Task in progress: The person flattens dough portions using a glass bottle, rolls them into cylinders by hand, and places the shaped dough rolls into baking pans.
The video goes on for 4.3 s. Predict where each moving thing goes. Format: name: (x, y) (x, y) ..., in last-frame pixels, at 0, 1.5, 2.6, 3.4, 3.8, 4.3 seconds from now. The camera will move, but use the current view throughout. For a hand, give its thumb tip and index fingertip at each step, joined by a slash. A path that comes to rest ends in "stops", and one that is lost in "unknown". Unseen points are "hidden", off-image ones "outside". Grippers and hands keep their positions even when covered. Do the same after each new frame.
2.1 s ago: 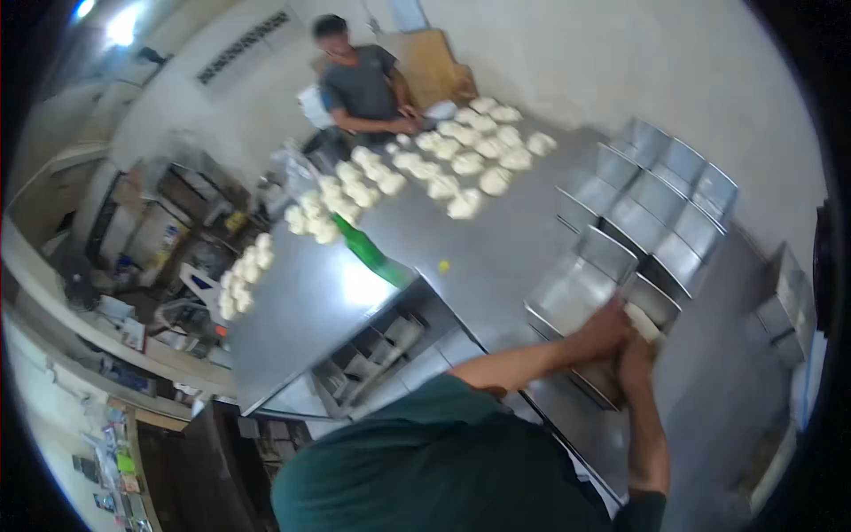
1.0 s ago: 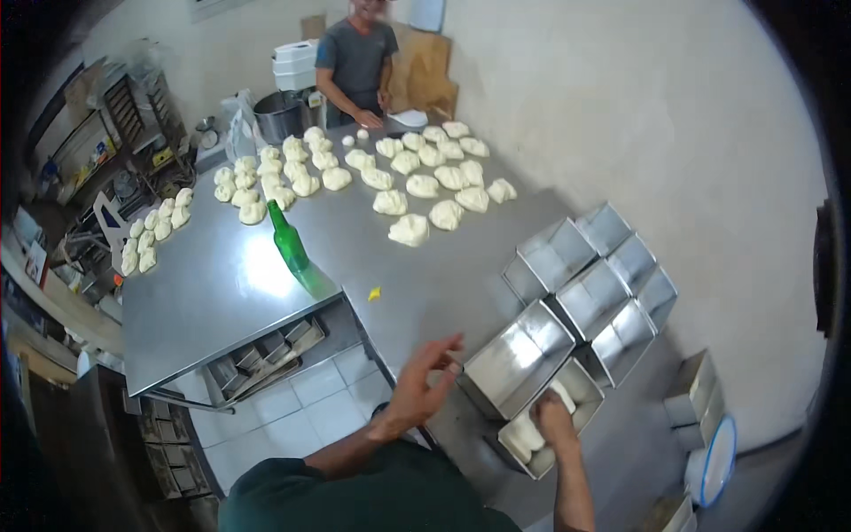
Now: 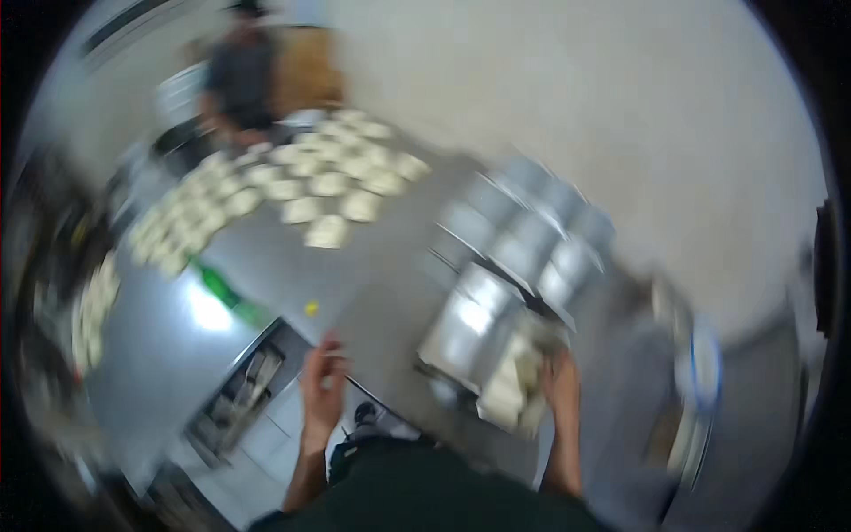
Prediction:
metal loaf pan with dough rolls: (521, 376) (615, 309) (630, 284) stops
left hand: (351, 376)/(342, 346) (466, 443)/(468, 410) (345, 487)/(337, 472) outside outside (156, 443)/(152, 439)
right hand: (545, 361)/(554, 348) (623, 314)/(629, 317) (617, 331)/(620, 319) (343, 442)/(350, 441) (356, 415)/(361, 413) (194, 337)/(198, 315)

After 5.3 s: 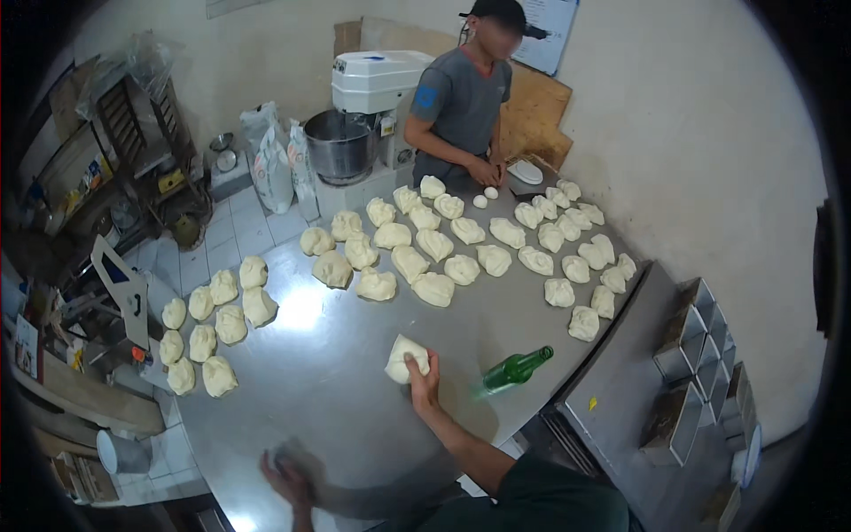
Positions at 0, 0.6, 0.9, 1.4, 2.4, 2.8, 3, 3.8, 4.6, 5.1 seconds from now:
green glass bottle: (515, 370) (515, 370) (515, 370) (515, 370) (515, 370) (515, 370) (515, 370) (515, 370) (515, 370) (528, 356)
dough portion: (406, 360) (317, 481) (302, 481) (248, 511) (277, 491) (286, 484) (267, 502) (265, 479) (276, 501) (288, 498)
left hand: (280, 465)/(262, 451) (297, 479)/(317, 464) (290, 479)/(307, 472) (243, 493)/(229, 476) (290, 471)/(255, 453) (292, 471)/(256, 462) (261, 490)/(229, 480) (264, 479)/(258, 478) (250, 503)/(231, 489) (295, 487)/(280, 463)
right hand: (410, 359)/(419, 349) (320, 491)/(318, 460) (300, 488)/(303, 459) (254, 526)/(240, 513) (370, 467)/(368, 462) (356, 463)/(350, 452) (350, 455)/(345, 443) (294, 487)/(295, 468) (317, 507)/(316, 493) (477, 366)/(480, 354)

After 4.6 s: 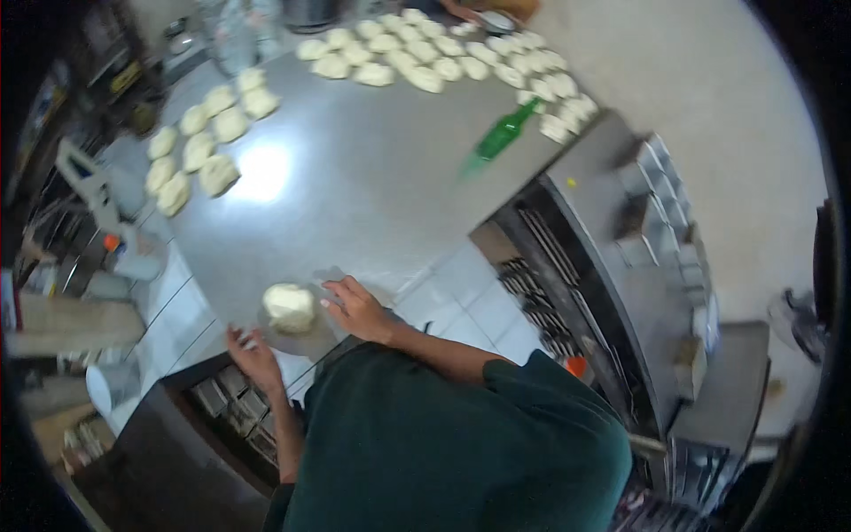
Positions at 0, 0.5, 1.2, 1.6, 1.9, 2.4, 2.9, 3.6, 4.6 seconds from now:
green glass bottle: (504, 133) (523, 125) (424, 188) (299, 312) (275, 279) (255, 247) (315, 320) (266, 265) (239, 223)
dough portion: (289, 307) (298, 310) (294, 305) (277, 289) stops
left hand: (258, 326)/(235, 319) (305, 292)/(286, 267) (297, 289)/(263, 273) (286, 328)/(265, 320) (245, 289)/(235, 296) (222, 250)/(215, 265) (308, 336)/(296, 321) (232, 267)/(232, 269) (217, 226)/(218, 237)
right hand: (334, 302)/(331, 285) (475, 141)/(477, 132) (451, 208)/(417, 176) (324, 323)/(303, 291) (288, 280)/(288, 253) (255, 224)/(292, 234) (324, 327)/(324, 290) (273, 239)/(282, 233) (238, 202)/(261, 207)

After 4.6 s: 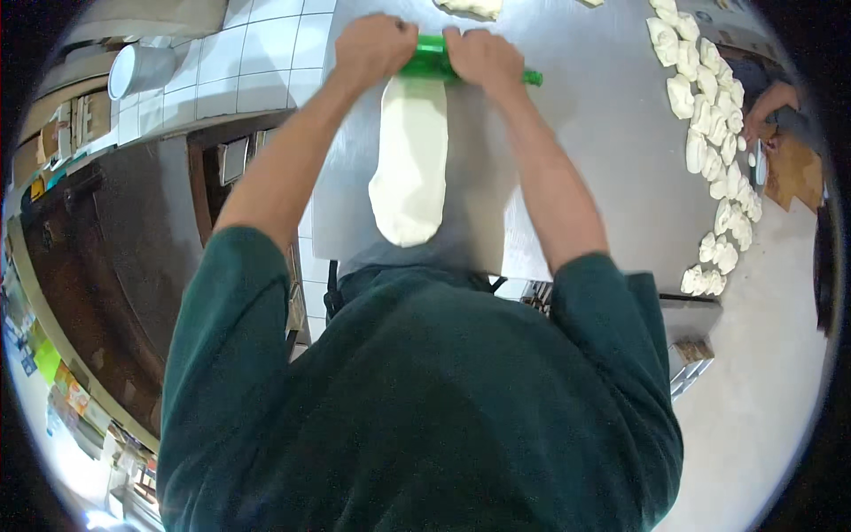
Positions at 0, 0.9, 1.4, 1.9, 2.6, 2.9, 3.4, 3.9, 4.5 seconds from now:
green glass bottle: (441, 60) (422, 217) (432, 109) (443, 48) (466, 211) (492, 192) (503, 207) (481, 193) (445, 248)
dough portion: (666, 46) (666, 46) (666, 46) (666, 46) (666, 46) (666, 46) (655, 36) (629, 86) (723, 296)
left hand: (403, 23)/(391, 30) (386, 229)/(395, 231) (391, 72)/(390, 63) outside/(393, 10) (441, 243)/(457, 196) (490, 250)/(497, 200) (527, 232)/(515, 185) (511, 224)/(490, 186) (478, 294)/(461, 254)
right hand: (454, 27)/(468, 52) (416, 226)/(444, 199) (454, 76)/(463, 74) outside/(454, 14) (483, 174)/(513, 192) (651, 141)/(653, 134) (630, 18)/(645, 16) (601, 78)/(624, 61) (678, 254)/(722, 239)

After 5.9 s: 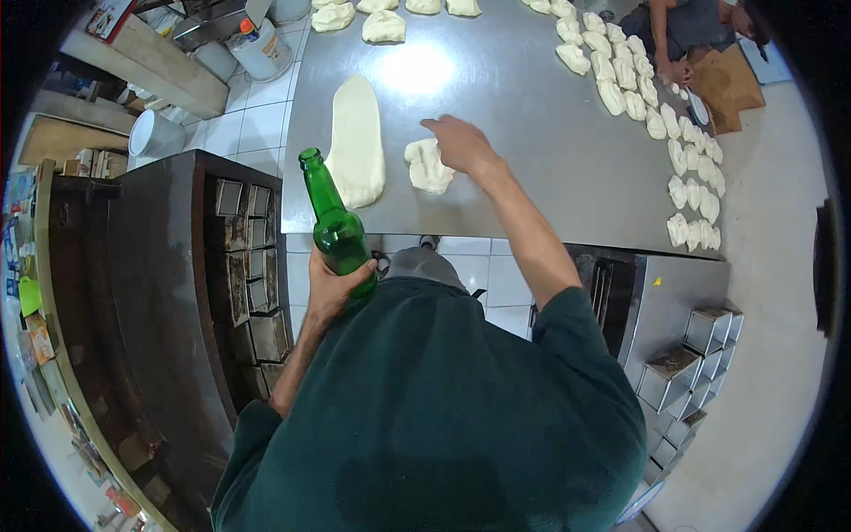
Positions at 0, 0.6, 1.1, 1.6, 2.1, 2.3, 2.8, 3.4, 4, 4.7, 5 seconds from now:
green glass bottle: hidden (331, 224) (336, 209) (326, 229) (332, 228) (337, 220) (455, 188) (446, 115) (452, 111) (460, 110) (451, 164)
dough portion: (429, 165) (455, 182) (465, 100) (432, 174) (431, 159) (433, 157) (433, 157) (433, 157) (441, 142) (436, 163) (436, 163)
right hand: (430, 159)/(425, 128) (465, 199)/(476, 189) (456, 133)/(460, 143) (433, 152)/(466, 121) (408, 166)/(425, 132) (421, 160)/(434, 124) (445, 209)/(452, 175) (446, 98)/(468, 107) (476, 95)/(485, 126) (474, 121)/(491, 114) (448, 182)/(463, 152)

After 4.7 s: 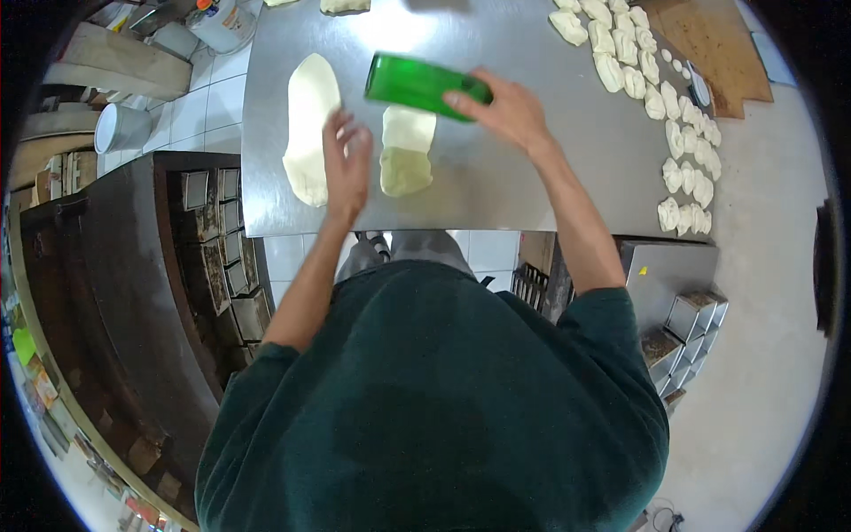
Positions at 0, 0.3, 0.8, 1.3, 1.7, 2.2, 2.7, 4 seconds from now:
green glass bottle: (432, 88) (423, 146) (422, 190) (419, 123) (417, 82) (419, 100) (419, 194) (419, 102)
left hand: (370, 131)/(363, 115) (389, 138)/(385, 134) (387, 201)/(393, 186) (387, 116)/(387, 106) (383, 47)/(374, 54) (389, 83)/(379, 83) (391, 205)/(390, 183) (383, 85)/(377, 85)
right hand: (447, 103)/(469, 89) (420, 167)/(437, 131) (421, 201)/(436, 168) (420, 118)/(430, 110) (426, 48)/(433, 67) (429, 91)/(450, 97) (415, 203)/(439, 176) (423, 93)/(445, 101)

